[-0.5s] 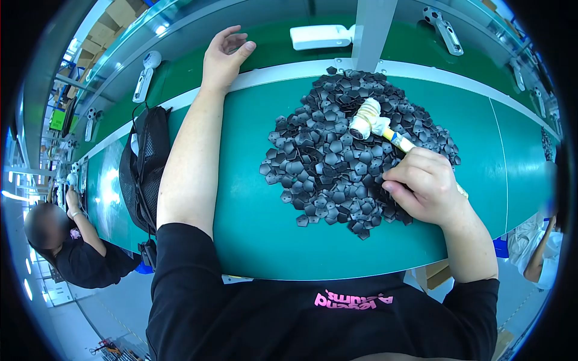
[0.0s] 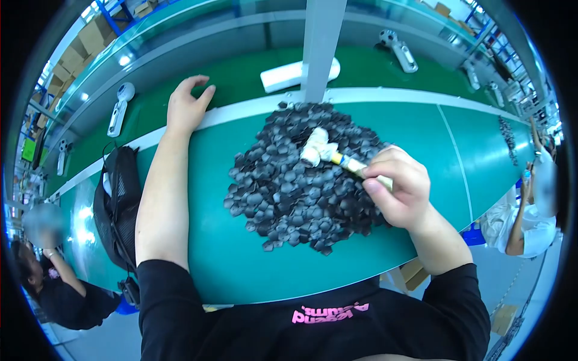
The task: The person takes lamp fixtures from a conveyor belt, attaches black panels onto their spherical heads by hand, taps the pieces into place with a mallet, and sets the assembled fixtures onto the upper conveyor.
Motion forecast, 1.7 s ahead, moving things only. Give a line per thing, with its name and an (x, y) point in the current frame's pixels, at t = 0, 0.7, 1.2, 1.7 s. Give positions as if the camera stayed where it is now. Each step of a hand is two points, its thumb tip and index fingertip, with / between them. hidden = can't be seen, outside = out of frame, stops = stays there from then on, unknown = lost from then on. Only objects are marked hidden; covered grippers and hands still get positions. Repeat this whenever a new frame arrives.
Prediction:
white lamp fixture with spherical head: (298, 74) (323, 70) (393, 39) (399, 48)
left hand: (212, 87)/(205, 77) (202, 85)/(191, 82) stops
right hand: (364, 185)/(365, 175) (342, 77)/(339, 53) (389, 30)/(402, 13) (391, 34)/(411, 22)

